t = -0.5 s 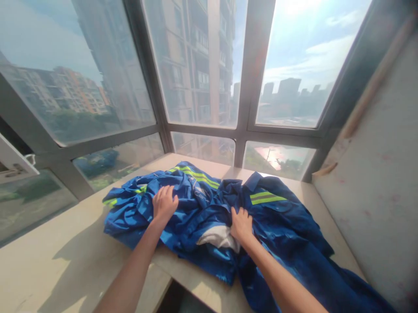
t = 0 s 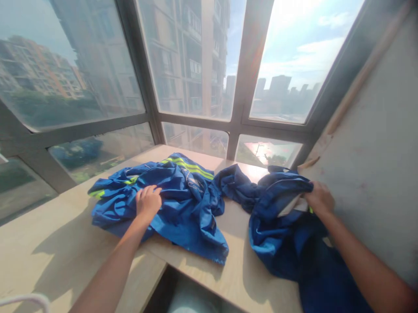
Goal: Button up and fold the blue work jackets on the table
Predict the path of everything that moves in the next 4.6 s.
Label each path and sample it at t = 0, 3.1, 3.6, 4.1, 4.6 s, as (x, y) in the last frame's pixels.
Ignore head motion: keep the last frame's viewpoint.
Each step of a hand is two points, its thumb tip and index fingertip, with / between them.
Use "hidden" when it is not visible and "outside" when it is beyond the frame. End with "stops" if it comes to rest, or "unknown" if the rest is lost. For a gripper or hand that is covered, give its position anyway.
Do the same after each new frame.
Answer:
blue work jacket with yellow reflective stripes: (284, 217) hidden (248, 214) (242, 207) (240, 215)
crumpled pile of blue work jackets: (162, 204) (163, 190) stops
left hand: (158, 195)/(161, 190) (226, 258)/(222, 257) (203, 205)/(200, 209) (205, 169)/(208, 162) (224, 261)/(238, 247)

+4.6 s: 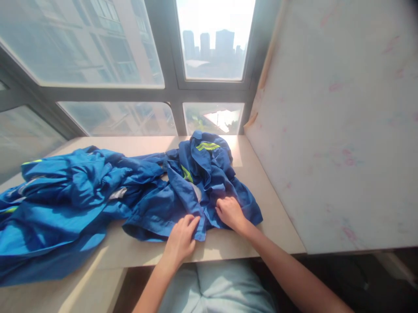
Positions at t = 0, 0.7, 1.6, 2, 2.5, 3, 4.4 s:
left hand: (188, 237)/(200, 219) (198, 233)/(202, 231) (198, 236)/(204, 232) (199, 237)/(204, 231) (200, 237)/(207, 233) (205, 239)/(210, 236) (212, 242)/(214, 241)
right hand: (218, 207)/(219, 210) (217, 220)/(210, 218) (212, 241)/(208, 233) (210, 240)/(209, 234) (213, 234)/(210, 235) (214, 234)/(213, 236) (215, 233)/(215, 235)

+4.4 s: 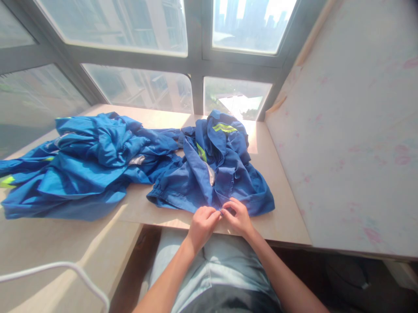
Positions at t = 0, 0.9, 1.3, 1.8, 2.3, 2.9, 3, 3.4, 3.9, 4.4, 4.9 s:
left hand: (220, 216)/(221, 216) (217, 214)/(219, 216) (214, 221)/(218, 218) (210, 209)/(220, 216) (216, 209)/(219, 223) (214, 211)/(218, 227) (214, 212)/(216, 229) (214, 209)/(217, 226) (213, 211)/(217, 227) (214, 209)/(214, 228) (214, 209)/(211, 228)
right hand: (223, 209)/(223, 211) (221, 212)/(219, 215) (219, 214)/(217, 218) (220, 210)/(217, 212) (221, 211)/(219, 213) (219, 206)/(216, 210) (218, 208)/(216, 212) (218, 210)/(213, 210) (217, 216)/(212, 213) (218, 217)/(211, 216) (220, 219)/(211, 217)

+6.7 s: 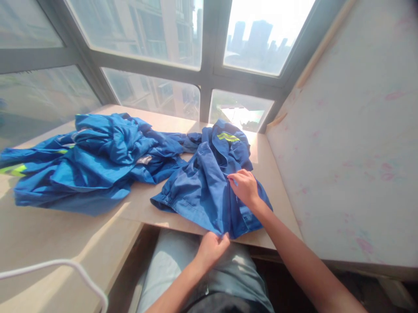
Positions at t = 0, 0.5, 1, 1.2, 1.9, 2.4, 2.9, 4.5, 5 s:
blue work jacket with yellow reflective stripes: (214, 184) (210, 179) (211, 183) (211, 183) (213, 185) (213, 185) (216, 195) (218, 201) (218, 200)
left hand: (230, 235)/(223, 248) (215, 219)/(211, 238) (224, 192)/(219, 190) (224, 193)/(221, 195) (222, 195)/(216, 198) (221, 196)/(215, 197) (222, 212)/(223, 214) (222, 170)/(220, 176) (222, 172)/(215, 182)
right hand: (230, 179)/(227, 180) (225, 164)/(220, 165) (222, 183)/(221, 183) (224, 180)/(224, 180) (234, 184)/(230, 183) (223, 189)/(219, 190) (233, 147)/(234, 152) (225, 174)/(226, 178) (224, 150)/(224, 152)

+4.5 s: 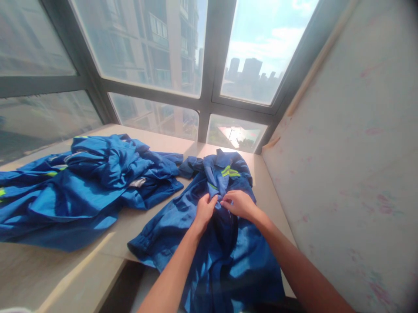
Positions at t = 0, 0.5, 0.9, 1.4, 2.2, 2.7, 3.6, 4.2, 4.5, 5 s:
left hand: (220, 195)/(218, 201) (220, 197)/(212, 208) (221, 201)/(214, 210) (223, 187)/(222, 184) (216, 186)/(215, 189) (195, 152)/(193, 153) (215, 205)/(214, 209) (218, 202)/(220, 199) (226, 198)/(224, 195) (222, 202)/(218, 208)
right hand: (222, 199)/(224, 203) (222, 173)/(222, 174) (247, 183)/(247, 189) (243, 193)/(243, 193) (245, 195)/(243, 191) (245, 195)/(243, 191) (222, 199)/(220, 201) (224, 197)/(222, 199) (227, 188)/(225, 192) (235, 170)/(235, 174)

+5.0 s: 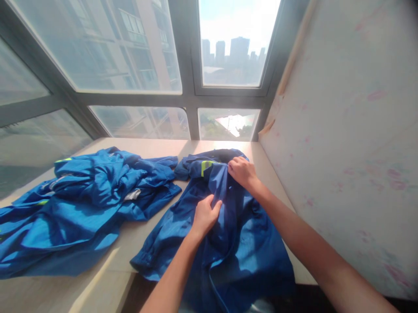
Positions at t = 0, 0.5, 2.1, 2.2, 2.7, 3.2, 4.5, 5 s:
blue work jacket with yellow reflective stripes: (219, 228) (216, 228) (218, 222) (218, 224) (215, 229) (215, 195) (221, 200) (219, 184)
left hand: (220, 202)/(217, 209) (215, 219)/(215, 220) (217, 163)/(219, 164) (204, 165)/(206, 161) (182, 206)/(180, 201) (168, 188)/(168, 187) (153, 247)/(158, 228) (146, 228)/(159, 208)
right hand: (230, 166)/(231, 170) (229, 149)/(230, 153) (226, 174)/(221, 173) (227, 173)/(222, 165) (239, 196)/(244, 185) (259, 161)/(260, 155) (290, 231)/(281, 219) (300, 192)/(293, 182)

